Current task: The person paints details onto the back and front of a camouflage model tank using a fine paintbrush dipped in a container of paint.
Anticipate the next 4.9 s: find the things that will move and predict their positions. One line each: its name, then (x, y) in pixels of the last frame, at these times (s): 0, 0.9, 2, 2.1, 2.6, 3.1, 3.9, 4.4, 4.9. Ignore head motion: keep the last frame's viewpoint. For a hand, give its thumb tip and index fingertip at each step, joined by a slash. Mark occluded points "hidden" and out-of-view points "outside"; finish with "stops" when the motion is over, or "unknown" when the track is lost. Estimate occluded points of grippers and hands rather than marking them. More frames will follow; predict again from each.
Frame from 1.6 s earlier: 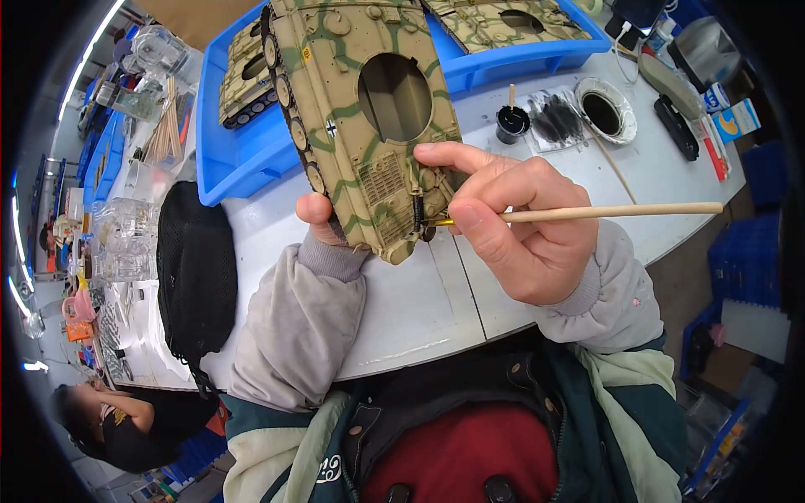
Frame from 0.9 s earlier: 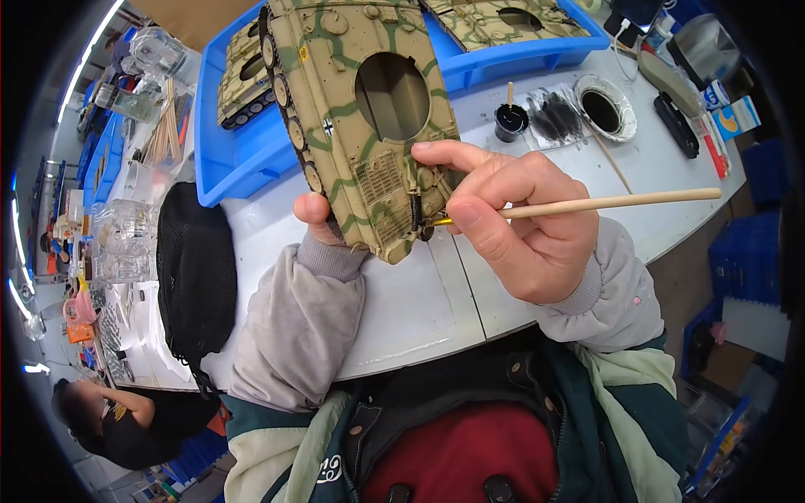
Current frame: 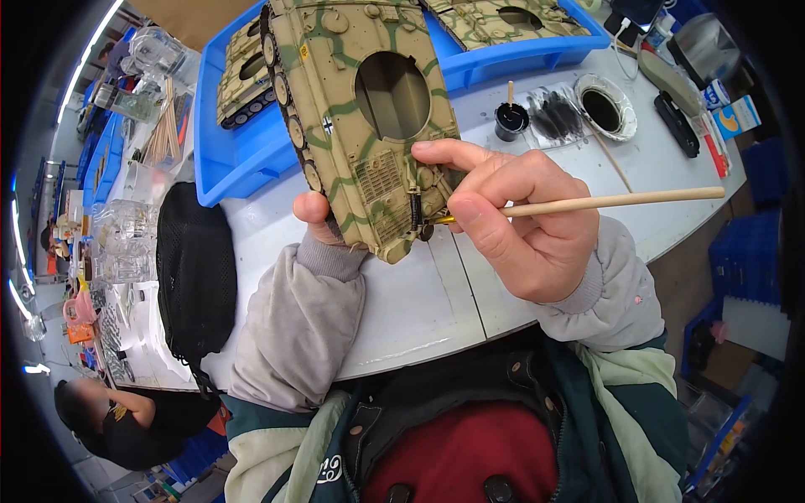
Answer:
camouflage model tank hull: (369, 112) (370, 111) (366, 116) (366, 116) (366, 116) (367, 117) (368, 117) (369, 119) (366, 243)
fine wooden-handled paintbrush: (576, 204) (575, 171) (579, 237) (579, 237) (579, 236) (578, 238) (579, 236) (608, 171) (647, 57)
left hand: (278, 202)/(376, 136) (278, 206)/(379, 138) (281, 211)/(388, 148) (280, 211)/(389, 149) (282, 212)/(391, 143) (283, 211)/(391, 147) (290, 211)/(388, 144) (297, 217)/(392, 137) (351, 151)/(416, 128)
right hand: (461, 202)/(479, 214) (484, 174)/(491, 184) (479, 205)/(480, 197) (479, 206)/(480, 197) (478, 203)/(482, 199) (477, 204)/(484, 196) (463, 195)/(483, 205) (553, 150)/(544, 156) (591, 35)/(580, 38)

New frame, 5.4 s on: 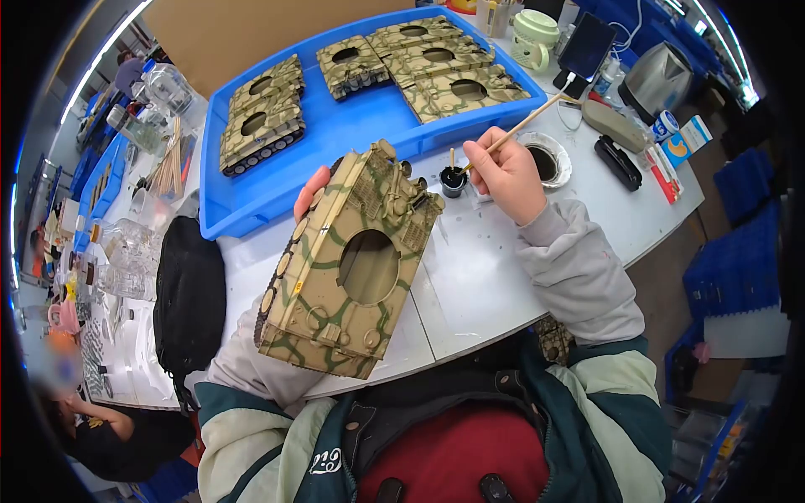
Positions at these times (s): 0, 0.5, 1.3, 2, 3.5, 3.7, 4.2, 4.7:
camouflage model tank hull: (352, 264) (348, 264) (350, 261) (381, 280) (375, 297) (374, 296) (372, 293) (354, 300)
fine wooden-handled paintbrush: (509, 135) (494, 140) (507, 135) (530, 207) (533, 228) (533, 225) (528, 203) (532, 230)
left hand: (295, 186)/(336, 163) (279, 200)/(318, 166) (284, 200)/(316, 164) (281, 239)/(343, 194) (275, 250)/(321, 209) unknown
right hand: (469, 144)/(478, 161) (459, 157)/(471, 169) (466, 148)/(476, 163) (466, 210)/(473, 207) (462, 222)/(465, 229) (454, 218)/(469, 222) (474, 209)/(486, 204) (453, 232)/(473, 233)

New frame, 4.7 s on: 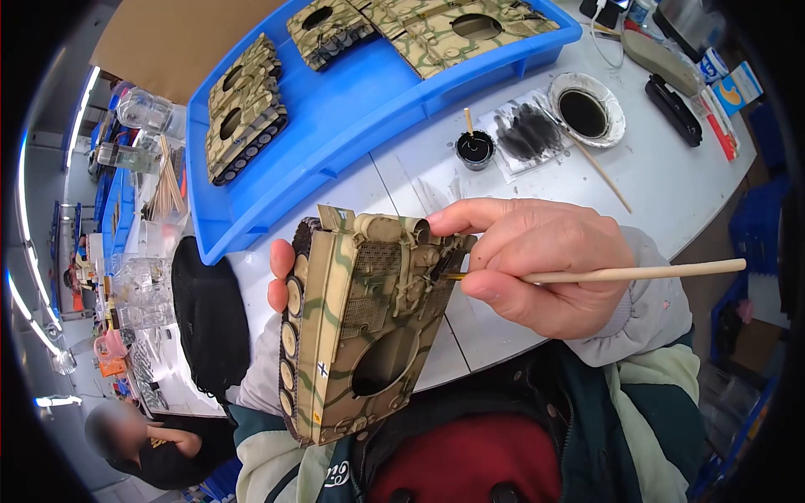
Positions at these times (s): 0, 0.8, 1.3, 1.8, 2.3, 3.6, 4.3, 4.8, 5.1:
camouflage model tank hull: (365, 324) (366, 325) (366, 325) (375, 322) (370, 317) (387, 320) stops
fine wooden-handled paintbrush: (594, 275) (595, 273) (595, 272) (588, 125) (527, 99) (586, 206) (581, 218) stops
right hand: (465, 280)/(498, 280) (472, 276)/(493, 270) (467, 272)/(498, 275) (499, 139)/(518, 155) (472, 126)/(495, 139) (475, 215)/(488, 210) (464, 231)/(482, 225) (462, 228)/(481, 228) (467, 220)/(483, 216)

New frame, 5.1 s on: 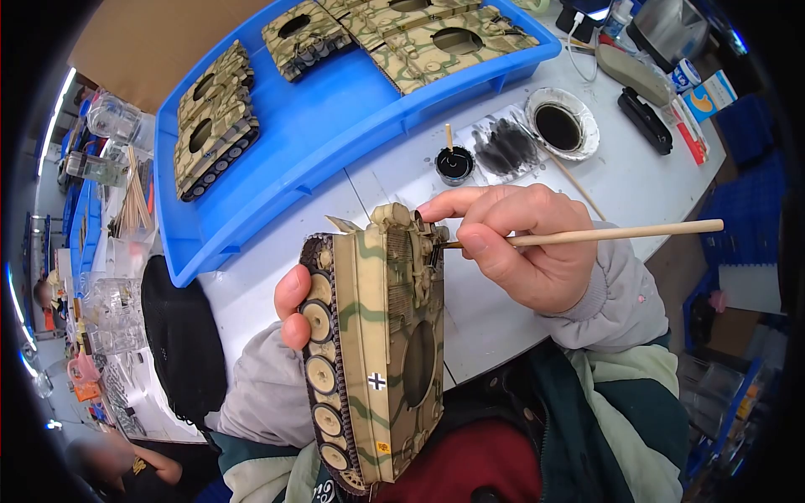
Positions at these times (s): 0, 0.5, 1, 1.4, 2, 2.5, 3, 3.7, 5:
camouflage model tank hull: (381, 346) (382, 346) (383, 346) (383, 345) (384, 347) (384, 348) (368, 337) (340, 324) (335, 310)
fine wooden-handled paintbrush: (579, 235) (580, 236) (581, 241) (580, 246) (581, 247) (583, 248) (586, 215) (585, 256) (594, 240)
right hand: (463, 241)/(479, 237) (463, 243)/(480, 237) (465, 243)/(481, 239) (463, 243)/(478, 240) (462, 241)/(479, 243) (466, 242)/(476, 240) (485, 230)/(489, 233) (474, 259)/(494, 251) (525, 241)/(512, 224)

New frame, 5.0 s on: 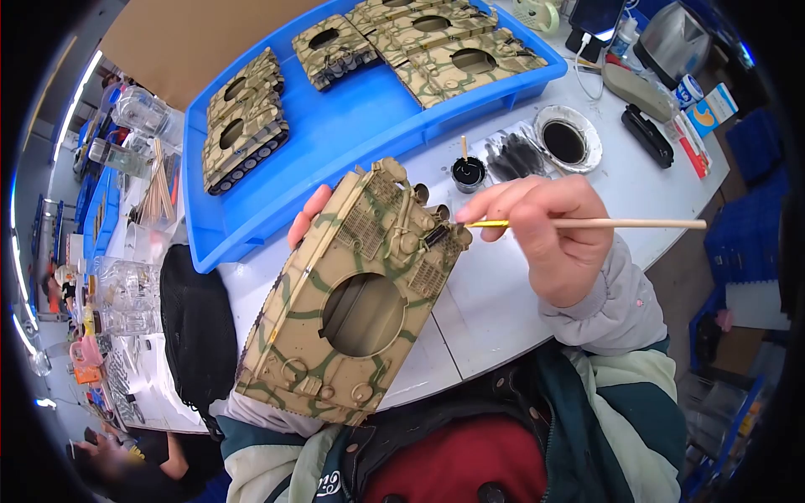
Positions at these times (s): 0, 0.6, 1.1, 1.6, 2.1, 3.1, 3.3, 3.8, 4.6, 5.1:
camouflage model tank hull: (355, 298) hidden hidden hidden (322, 277) hidden hidden (336, 189) (341, 187) (277, 235)
fine wooden-handled paintbrush: (581, 224) outside outside outside (621, 173) (520, 117) (517, 120) (525, 116) (523, 206) (479, 194)

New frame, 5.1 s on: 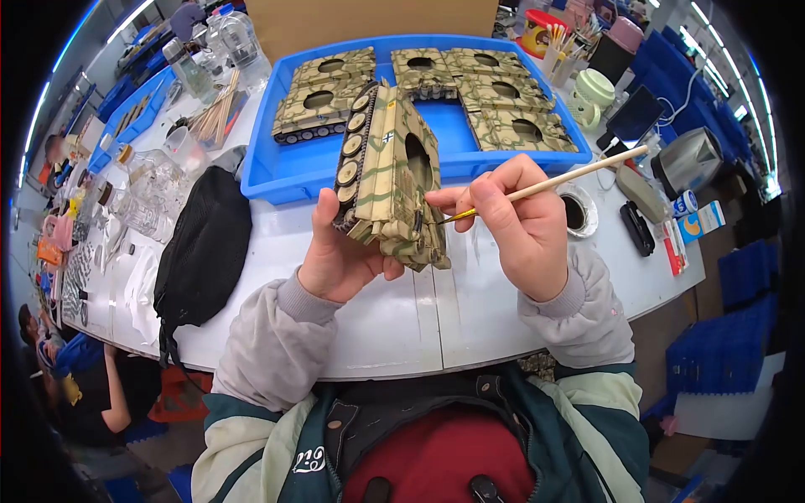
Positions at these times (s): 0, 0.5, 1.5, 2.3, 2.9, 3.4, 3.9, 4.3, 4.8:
fine wooden-handled paintbrush: (543, 186) (541, 219) (536, 243) stops
left hand: (305, 182)/(407, 191) (306, 181)/(398, 196) (316, 189)/(398, 197) (317, 188)/(400, 199) stops
right hand: (483, 187)/(481, 196) (478, 213)/(479, 214) (468, 233)/(472, 232) (462, 234)/(466, 234) (465, 236)/(467, 237) (464, 238)/(467, 243) (463, 241)/(466, 245) stops

